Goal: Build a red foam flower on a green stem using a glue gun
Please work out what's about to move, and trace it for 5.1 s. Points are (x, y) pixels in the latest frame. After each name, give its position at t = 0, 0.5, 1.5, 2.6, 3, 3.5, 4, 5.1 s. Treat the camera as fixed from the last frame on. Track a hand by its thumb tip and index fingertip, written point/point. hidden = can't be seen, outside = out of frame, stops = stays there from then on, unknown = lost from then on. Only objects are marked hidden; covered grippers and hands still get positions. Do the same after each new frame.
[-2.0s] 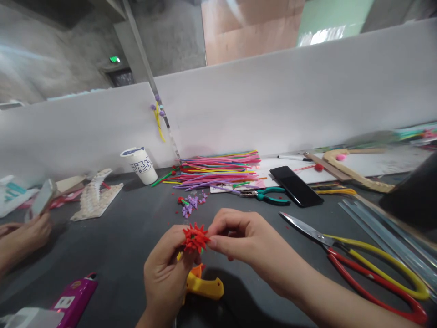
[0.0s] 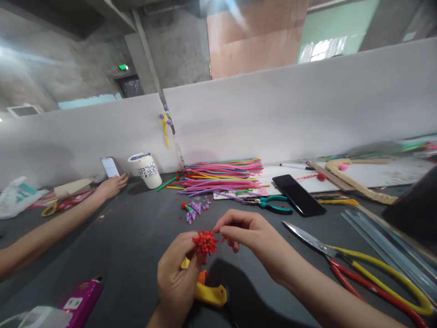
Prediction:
red flower with green stem: (206, 244) (221, 251) (200, 230) (213, 219) (231, 220) (226, 228) (208, 218) (225, 228)
left hand: (201, 248)/(206, 250) (208, 248)/(218, 248) (200, 231)/(200, 230) (221, 231)/(217, 228) (229, 233)/(227, 235) (231, 239)/(225, 240) (218, 225)/(215, 231) (230, 238)/(225, 244)
right hand: (219, 230)/(216, 234) (219, 223)/(220, 232) (276, 158)/(289, 179) (221, 234)/(225, 248) (227, 242)/(234, 256) (224, 251)/(231, 269) (216, 256)/(232, 276) (240, 240)/(235, 239)

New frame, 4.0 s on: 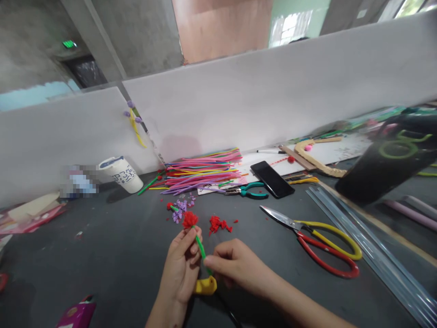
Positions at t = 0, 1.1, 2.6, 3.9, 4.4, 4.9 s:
red flower with green stem: (190, 222) (208, 229) (208, 234) (213, 246) (209, 230) (213, 234)
left hand: (200, 229)/(199, 232) (213, 238)/(209, 243) (210, 242)/(213, 246) (213, 249)/(217, 247) (211, 237)/(213, 246) (218, 241)/(219, 252)
right hand: (201, 257)/(217, 272) (222, 238)/(217, 238) (215, 242)/(214, 245) (225, 238)/(225, 246) (225, 236)/(221, 243) (224, 238)/(215, 233)

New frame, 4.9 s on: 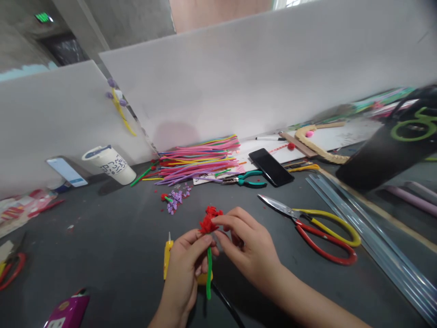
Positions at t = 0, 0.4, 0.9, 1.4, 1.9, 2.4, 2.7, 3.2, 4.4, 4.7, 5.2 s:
red flower with green stem: (208, 226) (209, 222) (206, 234) (209, 211) (203, 221) (198, 230) (202, 228) (203, 223) (208, 222) (211, 222) (212, 221)
left hand: (213, 234)/(214, 244) (214, 229)/(212, 238) (204, 234)/(209, 239) (209, 230)/(208, 224) (210, 231)/(212, 227) (189, 234)/(195, 234) (190, 232)/(198, 231) (190, 230)/(196, 227) (199, 230)/(205, 230) stops
right hand: (219, 230)/(210, 226) (221, 224)/(213, 225) (212, 236)/(207, 233) (210, 232)/(212, 235) (204, 240)/(209, 243) (215, 236)/(213, 233) (215, 226)/(212, 227) (224, 211)/(225, 215) (219, 223)/(210, 228) (221, 221)/(215, 227) (223, 221)/(220, 228)

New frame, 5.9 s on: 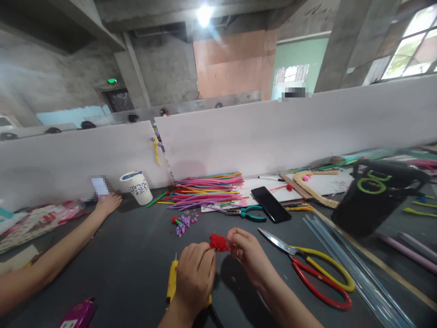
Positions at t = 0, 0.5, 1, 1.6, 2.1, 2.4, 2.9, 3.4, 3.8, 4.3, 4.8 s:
red flower with green stem: (216, 242) (186, 224) (203, 234) (209, 233) (193, 230) (198, 234) (197, 232) (190, 231) (204, 236) (195, 235) (192, 232)
left hand: (211, 252)/(218, 255) (187, 229)/(188, 231) (208, 243)/(206, 240) (214, 247)/(212, 245) (200, 239)/(196, 240) (206, 244)/(201, 242) (206, 241)/(202, 245) (200, 237)/(194, 244) (211, 246)/(205, 249) (206, 243)/(200, 253) (202, 239)/(196, 246)
right hand: (229, 237)/(231, 241) (248, 216)/(255, 231) (208, 256)/(207, 254) (208, 251)/(215, 261) (204, 274)/(213, 283) (209, 255)/(208, 257) (207, 267)/(209, 272) (208, 269)/(213, 277) (207, 261)/(212, 266) (207, 265)/(219, 277) (207, 266)/(214, 280)

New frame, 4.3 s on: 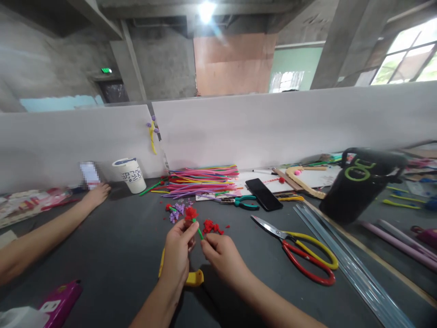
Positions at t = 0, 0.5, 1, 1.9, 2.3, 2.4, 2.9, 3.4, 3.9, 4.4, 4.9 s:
red flower with green stem: (190, 215) (187, 213) (187, 213) (190, 211) (190, 213) (189, 212) (190, 215) (180, 208) (182, 208) (187, 210) (190, 210)
teal-handled pliers: (238, 201) (238, 201) (238, 201) (238, 201) (238, 201) (238, 201) (238, 201) (238, 201) (238, 201) (240, 197) (241, 192)
left hand: (201, 221)/(194, 232) (197, 219)/(191, 226) (196, 217)/(189, 223) (198, 217)/(196, 224) (198, 216)/(196, 228) (197, 216)/(195, 228) (197, 216)/(196, 229) (190, 212)/(188, 222) (190, 213)/(187, 222) (193, 216)/(190, 224) (197, 215)/(192, 222)
right hand: (201, 245)/(213, 255) (201, 246)/(208, 257) (198, 250)/(208, 257) (197, 252)/(204, 260) (199, 253)/(208, 261) (198, 253)/(208, 261) (197, 257)/(208, 262) (195, 255)/(206, 265) (230, 205)/(228, 204) unknown

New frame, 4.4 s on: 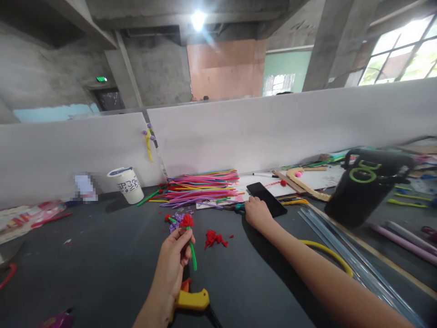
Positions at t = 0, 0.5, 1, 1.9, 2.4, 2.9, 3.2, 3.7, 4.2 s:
red flower with green stem: (187, 223) (190, 223) (194, 226) (206, 239) (227, 266) (217, 255) (197, 235) (227, 259) (205, 245)
teal-handled pliers: (241, 208) (243, 202) (235, 217) (233, 227) (253, 231) (254, 230) (246, 228) (253, 234) (242, 233)
left hand: (194, 230)/(191, 239) (198, 230)/(193, 237) (196, 228)/(195, 239) (205, 246)/(208, 258) (221, 269)/(233, 265) (210, 257)/(218, 255) (201, 240)/(203, 243) (223, 262)/(229, 278) (210, 249)/(211, 252)

